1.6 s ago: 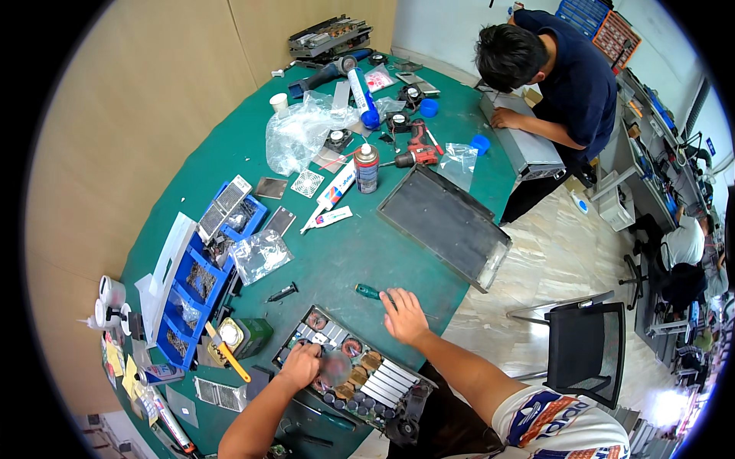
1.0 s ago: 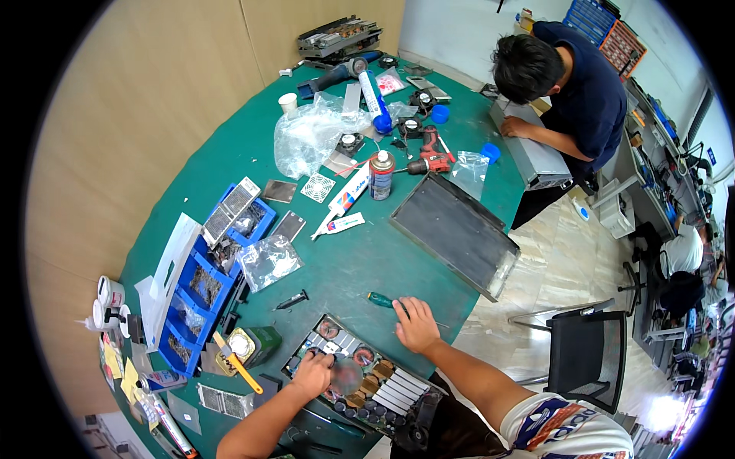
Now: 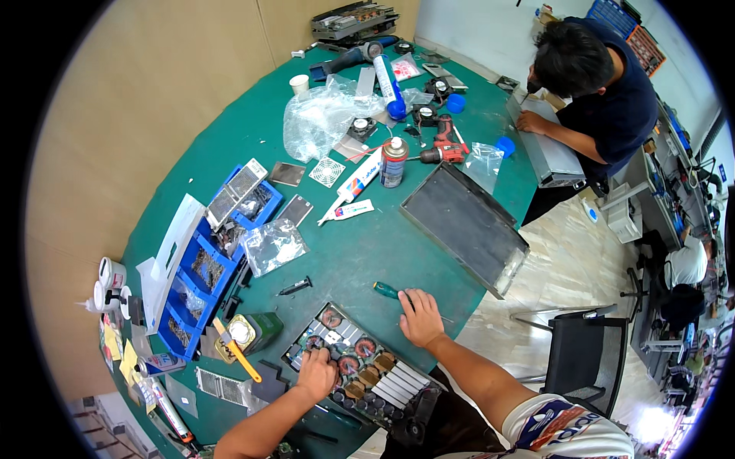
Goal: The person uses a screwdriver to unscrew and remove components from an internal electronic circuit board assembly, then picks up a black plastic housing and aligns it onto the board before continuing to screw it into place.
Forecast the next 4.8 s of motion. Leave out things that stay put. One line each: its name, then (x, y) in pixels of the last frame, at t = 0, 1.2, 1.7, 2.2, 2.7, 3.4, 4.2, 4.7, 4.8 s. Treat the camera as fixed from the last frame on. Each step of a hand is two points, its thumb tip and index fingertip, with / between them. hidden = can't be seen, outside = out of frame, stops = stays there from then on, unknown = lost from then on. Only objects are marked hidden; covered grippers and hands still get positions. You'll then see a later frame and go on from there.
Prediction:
left hand: (335, 371)/(332, 368) (338, 362)/(334, 359) (340, 358)/(337, 357) (340, 359)/(339, 357) (341, 356)/(336, 353) (342, 359)/(339, 356) (337, 370)/(332, 360) stops

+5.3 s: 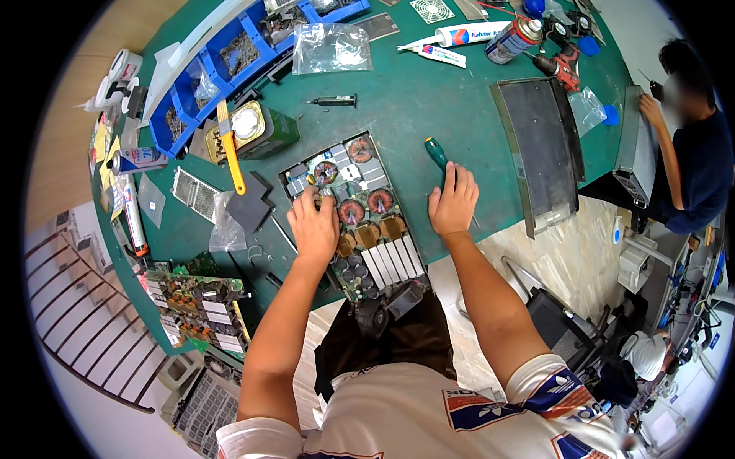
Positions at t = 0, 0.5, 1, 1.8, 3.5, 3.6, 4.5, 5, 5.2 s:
dark grey plastic cover sheet: (249, 203) (249, 203) (248, 198) (281, 211) (320, 179) stops
left hand: (332, 210)/(329, 202) (284, 247)/(280, 249) (285, 216)/(254, 199) (281, 240)/(270, 209) (312, 214)/(312, 182) (312, 213)/(311, 183) (310, 218)/(309, 184) (326, 205)/(302, 193) (324, 203)/(302, 190)

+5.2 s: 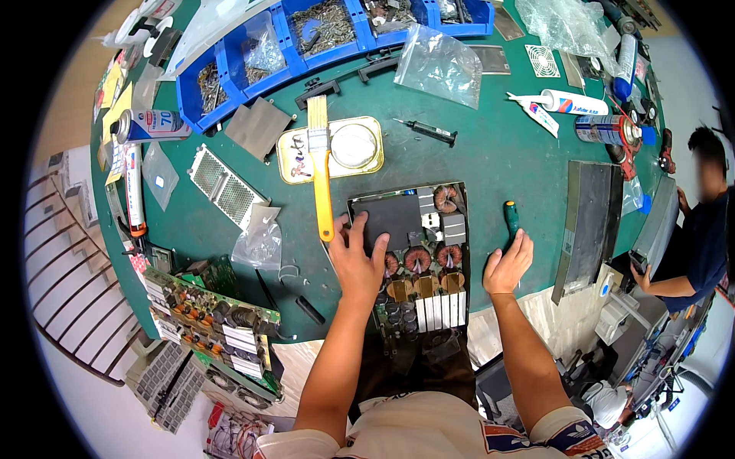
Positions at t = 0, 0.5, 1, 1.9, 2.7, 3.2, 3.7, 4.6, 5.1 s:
green screwdriver with orange end cap: (512, 224) (512, 224) (512, 224) (512, 224) (512, 224) (512, 224) (512, 224) (548, 404) (517, 381)
left hand: (385, 238)/(364, 219) (403, 243)/(381, 220) (383, 253)/(367, 231) (340, 263)/(337, 259) (389, 247)/(387, 236) (392, 246)/(387, 241) (378, 270)/(369, 263) (370, 321)/(367, 313) (301, 315)/(314, 317)

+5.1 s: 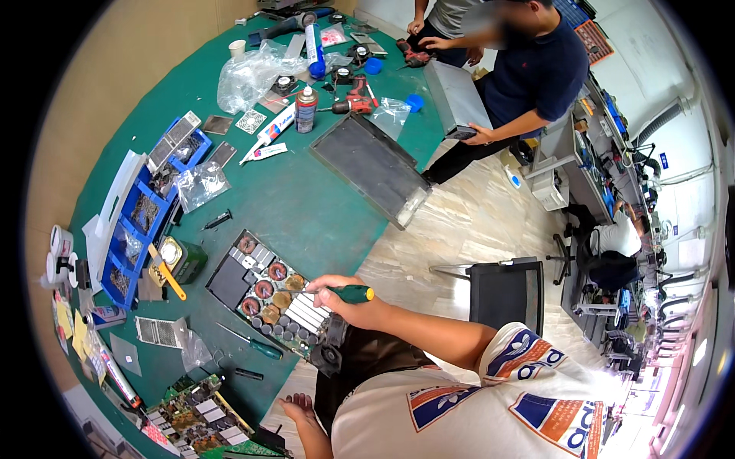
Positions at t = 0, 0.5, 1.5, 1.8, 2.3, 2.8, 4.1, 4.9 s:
green screwdriver with orange end cap: (342, 293) (339, 262) (272, 271) (271, 273) (271, 270) (269, 274) (291, 343) (291, 346)
left hand: (273, 397)/(286, 394) (267, 392)/(270, 386) (286, 409)/(293, 391) (286, 406)/(295, 388) (289, 409)/(299, 392) (288, 408)/(300, 392) (271, 371)/(274, 371) (273, 321)/(271, 319)
right hand: (319, 293)/(311, 293) (313, 274)/(322, 275) (262, 278)/(267, 277) (260, 276)/(266, 277) (260, 275)/(266, 275) (259, 280)/(265, 279) (282, 344)/(286, 336) (281, 348)/(280, 337)

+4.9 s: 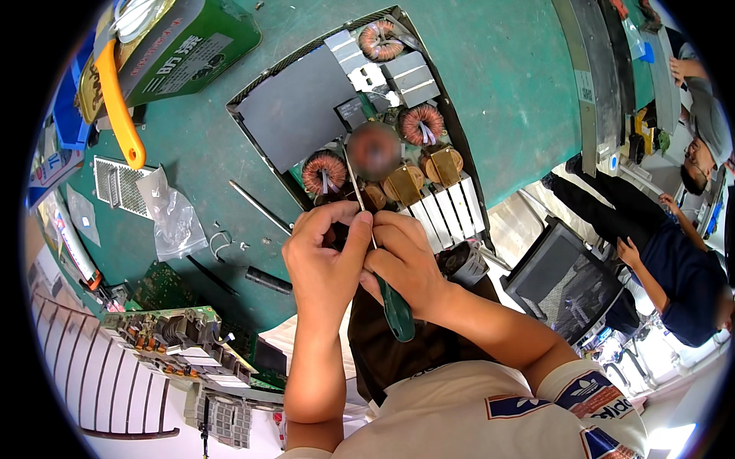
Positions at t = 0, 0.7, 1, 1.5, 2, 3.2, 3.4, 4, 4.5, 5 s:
green screwdriver with orange end cap: (387, 289) (384, 290) (386, 290) (404, 268) (309, 129) (294, 182) (282, 209) hidden hidden hidden
left hand: (360, 217)/(353, 209) (359, 218)/(352, 210) (357, 216)/(352, 208) (347, 220)/(346, 201) (328, 191)/(231, 137) (222, 222)/(252, 159) (263, 233)/(257, 191) (401, 199)/(273, 216) (306, 218)/(257, 209) (339, 228)/(309, 208)
right hand: (359, 277)/(369, 260) (355, 276)/(366, 260) (356, 274)/(367, 259) (355, 243)/(372, 237) (306, 177)/(304, 149) (328, 211)/(303, 165) (317, 229)/(293, 180) (330, 231)/(282, 191) (312, 226)/(287, 180) (309, 234)/(266, 172)

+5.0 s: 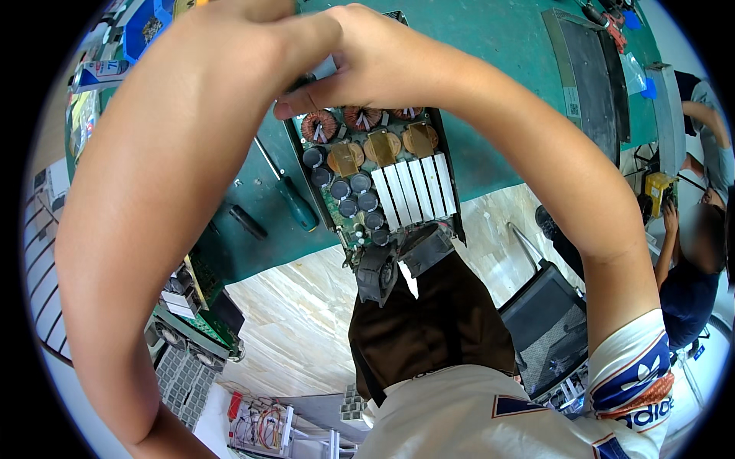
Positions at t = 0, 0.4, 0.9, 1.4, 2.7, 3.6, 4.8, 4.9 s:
left hand: (299, 72)/(287, 43) (283, 77)/(304, 37) (274, 51)/(265, 24) (301, 110)/(297, 58) (311, 111)/(300, 59) (314, 106)/(302, 60) (313, 101)/(303, 61) (312, 97)/(302, 61)
right hand: (285, 113)/(274, 76) (289, 120)/(281, 75) (304, 91)/(294, 45) (345, 86)/(318, 73) (373, 98)/(376, 78) (402, 106)/(410, 99) (358, 111)/(371, 89) (359, 110)/(370, 87)

